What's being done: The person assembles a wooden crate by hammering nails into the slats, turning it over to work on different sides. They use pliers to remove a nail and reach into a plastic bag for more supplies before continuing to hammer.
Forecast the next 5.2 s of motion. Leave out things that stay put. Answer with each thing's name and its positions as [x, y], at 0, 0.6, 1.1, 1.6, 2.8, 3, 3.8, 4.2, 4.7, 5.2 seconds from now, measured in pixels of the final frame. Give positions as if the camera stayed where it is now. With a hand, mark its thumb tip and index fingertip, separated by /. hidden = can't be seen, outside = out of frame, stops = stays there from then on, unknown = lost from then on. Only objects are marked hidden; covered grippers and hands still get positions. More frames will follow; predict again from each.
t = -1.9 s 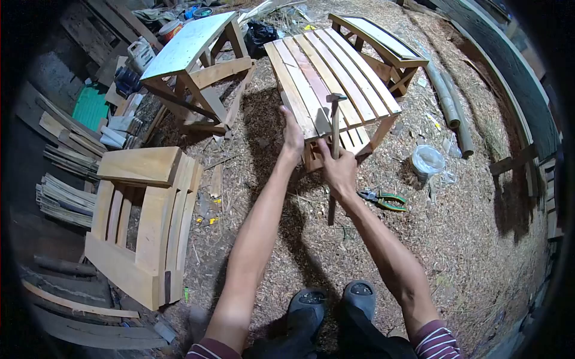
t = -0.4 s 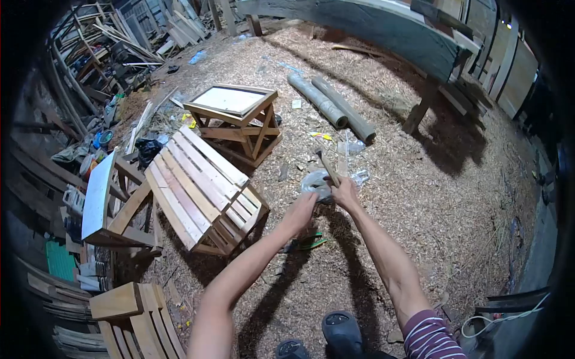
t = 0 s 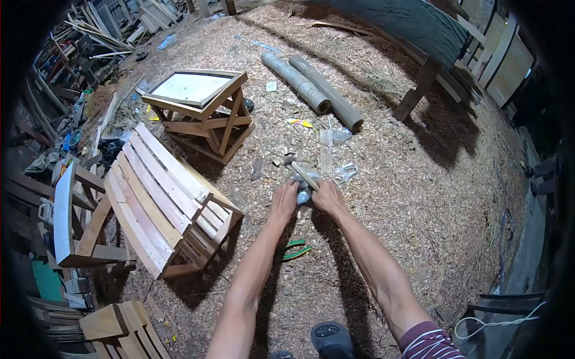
hammer with wooden handle: [305, 176] [302, 178] [310, 176] [311, 177] [162, 229] [160, 234] [156, 221] [154, 229] [175, 259] [170, 274]
left hand: [295, 188]/[300, 184] [291, 188]/[293, 181] [290, 181]/[289, 177] [281, 182]/[279, 178] [145, 270]/[145, 263] [148, 273]/[148, 265] [149, 272]/[150, 267] [149, 273]/[148, 269] [149, 271]/[150, 268] [153, 277]/[150, 276]
right hand: [318, 191]/[310, 181] [312, 195]/[307, 186] [299, 187]/[304, 186] [290, 191]/[290, 186] [166, 254]/[161, 242] [168, 253]/[158, 245] [165, 249]/[161, 243] [163, 255]/[164, 250] [179, 273]/[186, 259] [176, 289]/[181, 273]

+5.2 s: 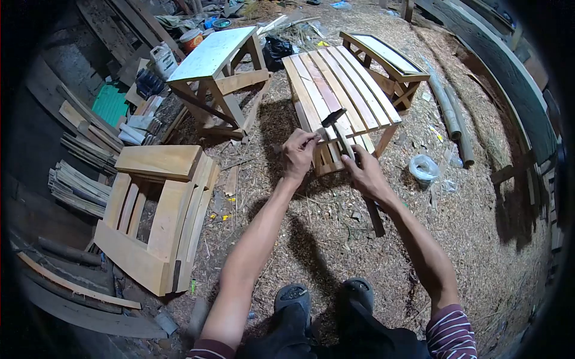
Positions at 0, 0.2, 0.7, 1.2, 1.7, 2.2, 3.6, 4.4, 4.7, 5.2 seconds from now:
hammer with wooden handle: [345, 144] [339, 142] [340, 139] [337, 132] [335, 144] [334, 147] [402, 95] [388, 114] [378, 109] [371, 105]
slatted wooden crate: [339, 99] [339, 99] [339, 99] [339, 99] [339, 99] [339, 99] [337, 89] [334, 80] stops
small metal nail: [318, 136] [318, 136] [319, 136] [320, 137] hidden hidden hidden hidden hidden [364, 117]
left hand: [318, 138]/[315, 135] [318, 137]/[313, 138] [319, 135]/[312, 138] [320, 137]/[313, 138] [319, 135]/[313, 137] [318, 138]/[313, 140] [323, 94]/[311, 100] [358, 89]/[358, 78] [357, 85]/[360, 79] [361, 119]/[363, 114]
right hand: [343, 156]/[349, 150] [345, 157]/[349, 147] [349, 157]/[356, 160] [351, 160]/[355, 160] [353, 159]/[355, 159] [351, 166]/[353, 166] [387, 99]/[389, 104] [388, 131]/[391, 133] [368, 120]/[374, 124] [363, 121]/[370, 121]

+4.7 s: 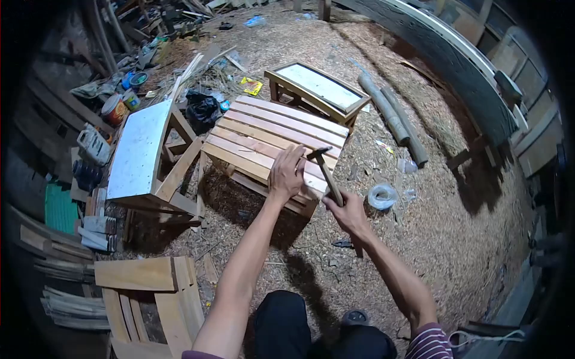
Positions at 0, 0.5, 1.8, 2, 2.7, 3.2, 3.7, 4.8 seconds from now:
hammer with wooden handle: [331, 181] [323, 177] [337, 212] [340, 202] [336, 211] [337, 201] [338, 208] [345, 194]
left hand: [303, 159]/[303, 149] [317, 200]/[318, 195] [316, 199]/[315, 195] [315, 201]/[313, 195] [316, 201]/[314, 196] [317, 201]/[317, 196] [314, 204]/[315, 197] [313, 205]/[316, 199]
right hand: [324, 200]/[330, 197] [319, 199]/[325, 193] [345, 227]/[354, 225] [347, 224]/[354, 223] [347, 227]/[353, 225] [341, 216]/[348, 215] [347, 226]/[356, 224] [349, 219]/[353, 218]

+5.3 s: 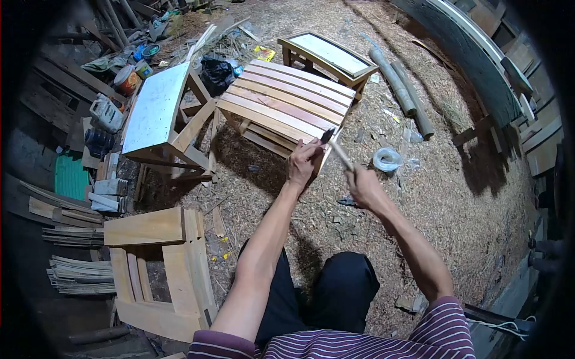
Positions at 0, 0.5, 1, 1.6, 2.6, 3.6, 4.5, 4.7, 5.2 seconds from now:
hammer with wooden handle: [342, 155] [348, 153] [341, 159] [344, 155] [345, 135] [365, 155] [343, 130] [343, 131] [344, 155]
left hand: [318, 152]/[323, 146] [319, 149]/[321, 143] [321, 149]/[320, 143] [321, 148]/[321, 142] [315, 111]/[307, 96] [319, 146]/[322, 140] [320, 142]/[317, 136] [320, 142]/[316, 140] [323, 146]/[321, 142]
right hand: [348, 171]/[353, 175] [351, 170]/[356, 173] [350, 173]/[355, 172] [349, 173]/[354, 173] [340, 156]/[347, 156] [356, 168]/[358, 166] [324, 146]/[334, 144] [325, 144]/[333, 144] [346, 169]/[352, 170]

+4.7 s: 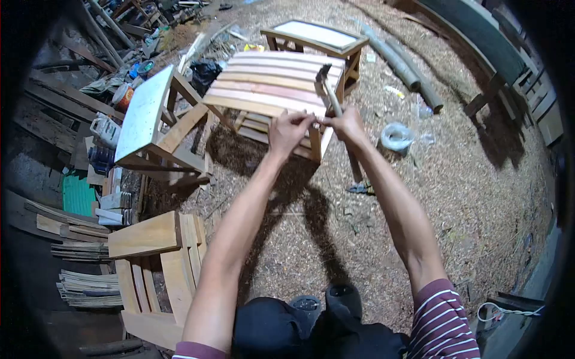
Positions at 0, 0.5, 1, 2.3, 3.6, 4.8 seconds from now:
hammer with wooden handle: [334, 101] [337, 124] [337, 103] [335, 112] [350, 120] [344, 122]
left hand: [311, 118]/[307, 117] [315, 122]/[312, 119] [313, 121]/[311, 118] [313, 122]/[313, 120] [299, 88]/[291, 78] [304, 92]/[292, 77]
right hand: [316, 118]/[327, 119] [341, 139]/[351, 142] [340, 131]/[348, 138] [341, 134]/[346, 138] [352, 130]/[356, 145] [350, 136]/[357, 145]

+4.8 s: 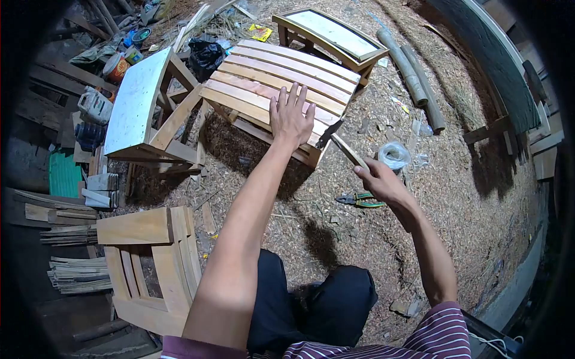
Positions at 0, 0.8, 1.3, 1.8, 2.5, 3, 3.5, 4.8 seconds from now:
hammer with wooden handle: [349, 153] [345, 150] [350, 147] [345, 148] [341, 162] [347, 148] [344, 155] [350, 130]
right hand: [354, 169]/[358, 177] [361, 169]/[362, 166] [362, 168]/[367, 167] [350, 176]/[358, 175] [350, 187]/[356, 189] [352, 173]/[360, 179] [349, 180]/[353, 179] [363, 141]/[365, 151]

